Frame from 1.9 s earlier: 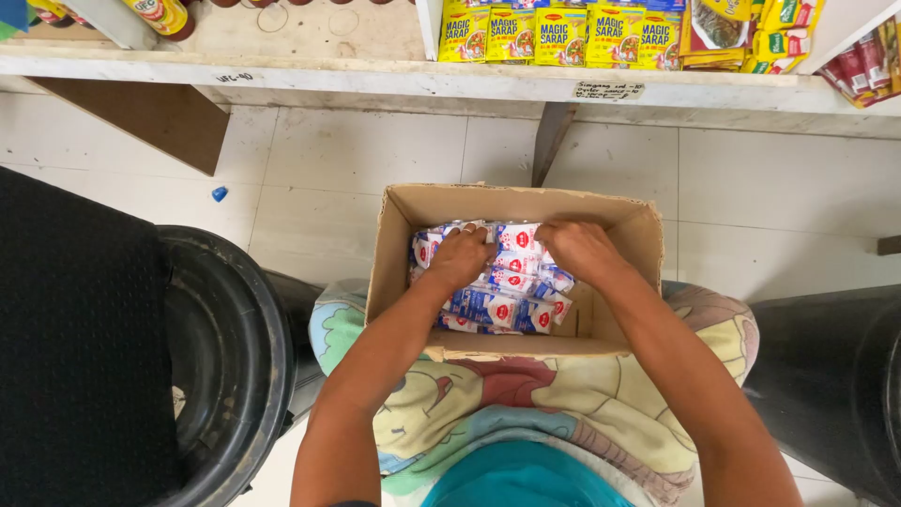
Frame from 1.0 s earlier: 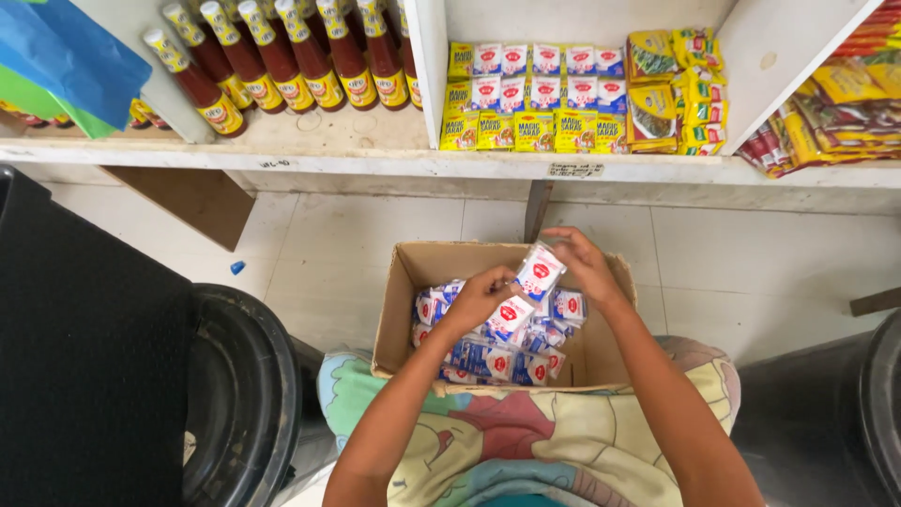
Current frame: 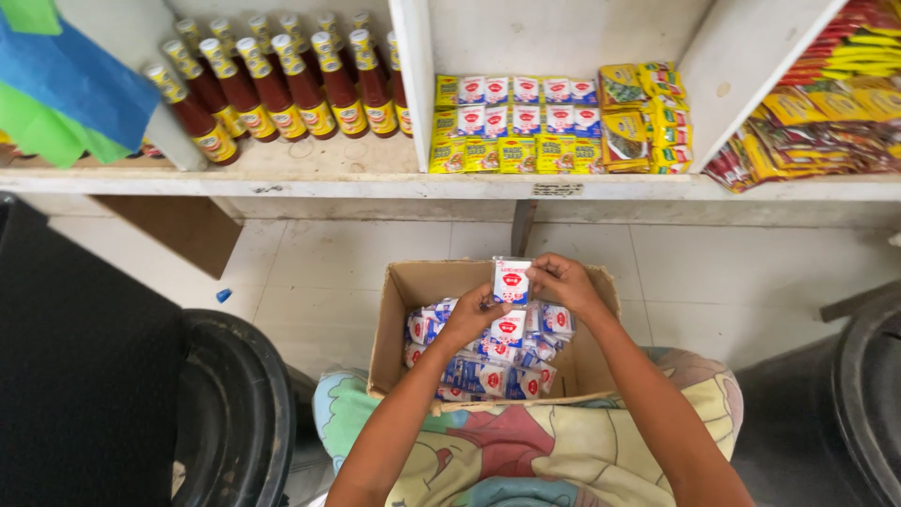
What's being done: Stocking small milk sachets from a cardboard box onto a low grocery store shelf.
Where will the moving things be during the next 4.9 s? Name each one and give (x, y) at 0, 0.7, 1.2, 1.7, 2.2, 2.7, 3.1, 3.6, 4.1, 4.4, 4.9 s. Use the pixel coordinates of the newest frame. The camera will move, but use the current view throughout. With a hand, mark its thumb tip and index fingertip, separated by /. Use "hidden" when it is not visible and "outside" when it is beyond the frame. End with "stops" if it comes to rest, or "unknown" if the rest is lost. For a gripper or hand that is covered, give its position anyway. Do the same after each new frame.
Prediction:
white and blue sachet strip: (510, 303) (508, 306) (504, 302) (501, 302) (499, 302) (501, 302) (503, 304) (502, 299) (502, 296) (502, 298) (510, 280)
left hand: (509, 308)/(510, 295) (510, 312)/(510, 298) (505, 304)/(498, 297) (501, 300)/(496, 295) (500, 298)/(491, 298) (500, 305)/(499, 296) (504, 312)/(498, 305) (498, 303)/(487, 306) (498, 298)/(488, 302) (499, 303)/(489, 306) (506, 284)/(493, 289)
right hand: (530, 273)/(528, 273) (521, 271)/(520, 279) (520, 304)/(521, 299) (516, 304)/(520, 299) (517, 303)/(525, 299) (517, 303)/(523, 299) (520, 303)/(526, 300) (519, 299)/(524, 295) (520, 295)/(526, 293) (520, 298)/(525, 295) (529, 283)/(530, 282)

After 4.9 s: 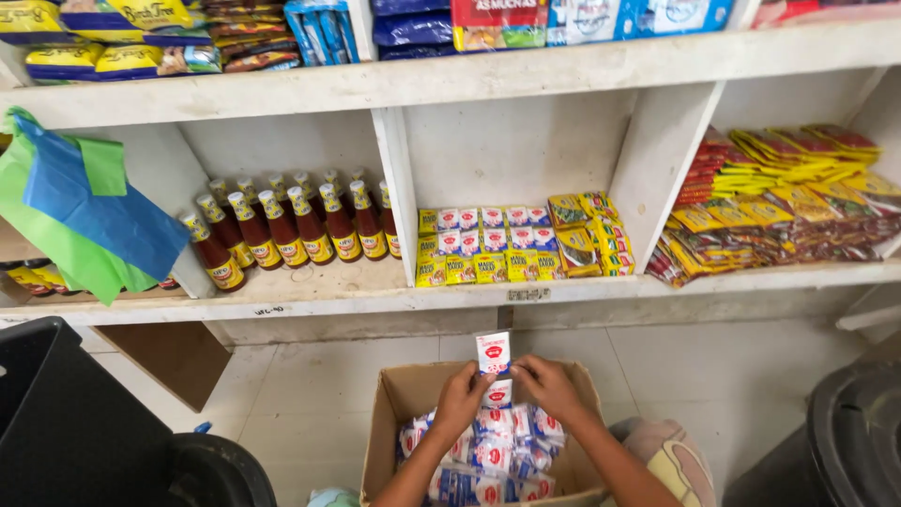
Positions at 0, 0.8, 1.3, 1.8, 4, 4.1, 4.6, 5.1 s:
white and blue sachet strip: (496, 372) (463, 256) (426, 213) (422, 219) (425, 227) stops
left hand: (492, 375)/(481, 382) (480, 359)/(481, 350) (485, 368)/(485, 358) (481, 368)/(485, 358) (518, 429)/(532, 412) (509, 440)/(514, 413) (492, 434)/(502, 418) (488, 384)/(474, 379)
right hand: (513, 374)/(514, 374) (488, 258)/(490, 260) (446, 214)/(447, 219) (442, 238)/(433, 229) (524, 489)/(512, 480) (505, 461)/(503, 447) (506, 431)/(501, 410) (493, 423)/(492, 398)

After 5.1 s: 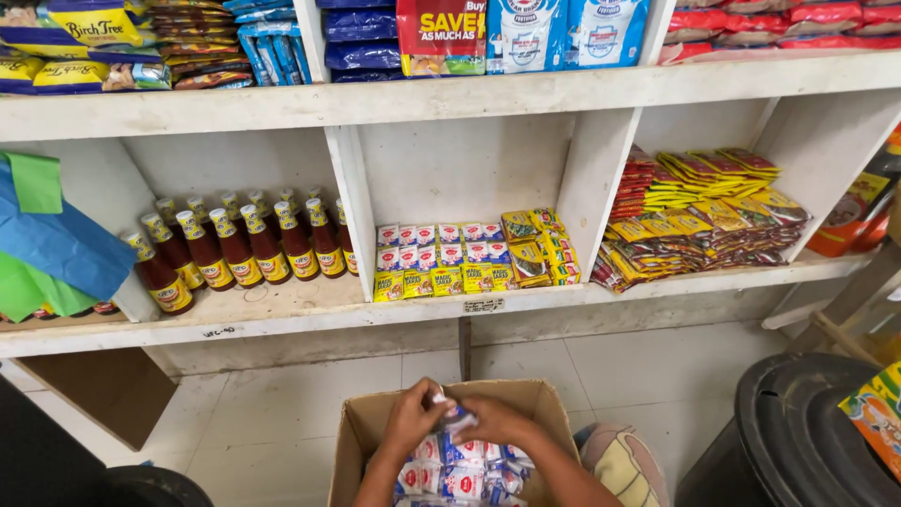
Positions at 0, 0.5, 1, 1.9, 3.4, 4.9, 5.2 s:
white and blue sachet strip: (455, 418) (456, 402) (455, 411) (459, 401) (448, 396) stops
left hand: (451, 403)/(437, 399) (432, 391)/(415, 368) (450, 403)/(450, 391) (435, 387)/(440, 380) (443, 404)/(440, 388) (435, 399)/(437, 402) (435, 399)/(434, 403)
right hand: (457, 443)/(456, 417) (459, 413)/(453, 408) (464, 395)/(460, 385) (464, 398)/(460, 399) (460, 401)/(462, 400) (467, 394)/(467, 393) (468, 393)/(466, 393)

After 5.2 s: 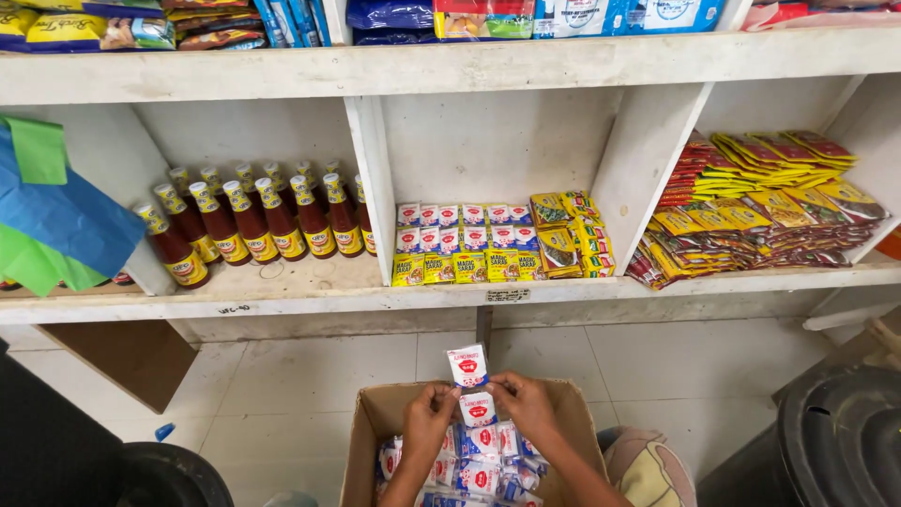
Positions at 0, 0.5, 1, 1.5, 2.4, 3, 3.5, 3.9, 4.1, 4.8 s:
white and blue sachet strip: (473, 387) (482, 368) (509, 296) (536, 222) (519, 221) (524, 227) stops
left hand: (457, 391)/(455, 395) (461, 373)/(460, 372) (490, 306)/(485, 310) (503, 287)/(497, 259) (508, 280)/(505, 261) (510, 326)/(507, 301) (472, 423)/(483, 413) (447, 420)/(455, 406) (442, 418)/(457, 405) (457, 448)/(456, 436)
right hand: (490, 387)/(489, 386) (499, 373)/(497, 370) (529, 301)/(528, 302) (547, 219)/(549, 218) (527, 248)/(522, 241) (505, 432)/(491, 428) (478, 506)/(478, 493) (486, 455)/(489, 452) (501, 449)/(503, 450) (492, 438)/(489, 430)

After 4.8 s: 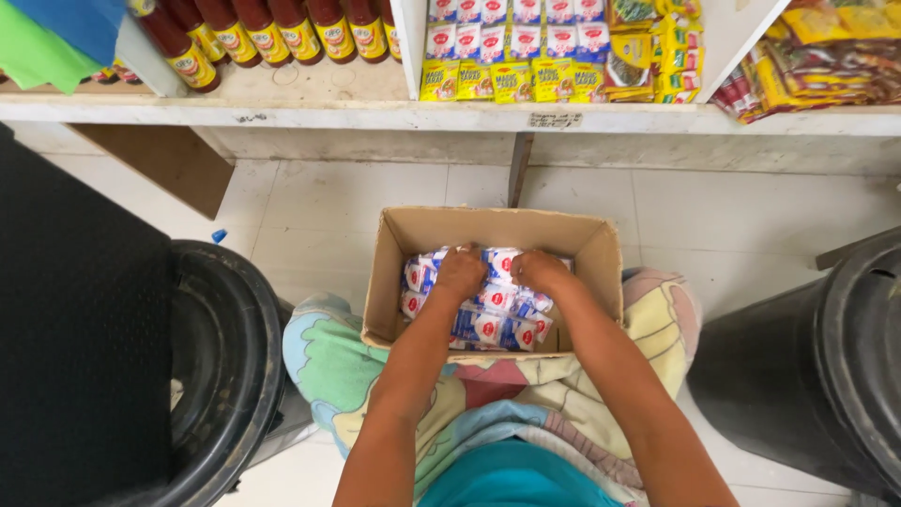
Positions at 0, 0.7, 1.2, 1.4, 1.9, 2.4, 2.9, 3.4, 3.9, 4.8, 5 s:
white and blue sachet strip: (501, 279) (504, 243) (506, 241) (506, 240) (505, 231) (504, 238) (502, 236) (504, 232) (500, 237) (492, 225) (496, 229)
left hand: (478, 288)/(478, 277) (495, 239)/(492, 234) (501, 241)/(499, 239) (502, 237)/(499, 237) (504, 242)/(507, 230) (501, 237)/(501, 234) (497, 235)/(502, 226) (500, 244)/(500, 229) (496, 236)/(496, 235) (488, 227)/(488, 217) (492, 230)/(494, 221)
right hand: (515, 283)/(513, 276) (516, 239)/(519, 228) (519, 231)/(516, 227) (518, 231)/(518, 229) (522, 221)/(520, 220) (514, 231)/(513, 226) (511, 239)/(510, 237) (508, 245)/(506, 232) (511, 241)/(512, 240) (512, 253)/(512, 247) (513, 242)/(516, 240)

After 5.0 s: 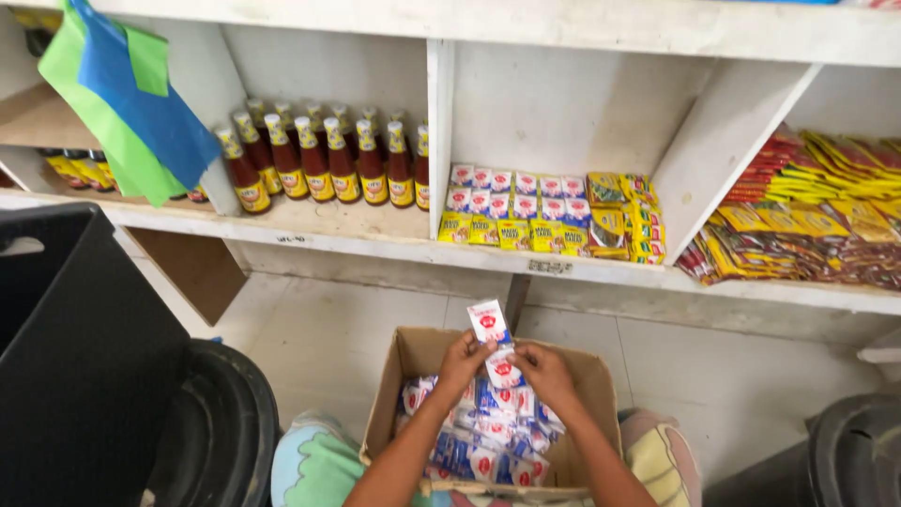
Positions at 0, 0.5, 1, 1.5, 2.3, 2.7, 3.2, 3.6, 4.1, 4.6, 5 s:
white and blue sachet strip: (496, 344) (502, 346) (501, 343) (502, 346) (503, 347) (504, 350) (503, 342) (497, 340) (490, 339) (480, 339) (478, 338)
left hand: (492, 344)/(494, 337) (499, 342)/(503, 339) (498, 337)/(499, 335) (498, 339)/(501, 336) (501, 340)/(503, 341) (502, 341)/(504, 340) (500, 339)/(503, 335) (493, 337)/(496, 335) (484, 336)/(486, 335) (475, 332)/(475, 328) (473, 331)/(474, 331)
right hand: (510, 357)/(512, 357) (513, 360)/(517, 328) (526, 351)/(520, 327) (527, 267)/(539, 240) (495, 274)/(510, 242) (496, 284)/(517, 252) (525, 327)/(522, 309) (513, 371)/(518, 351) (509, 377)/(508, 357) (552, 280)/(548, 264) (547, 267)/(540, 243)

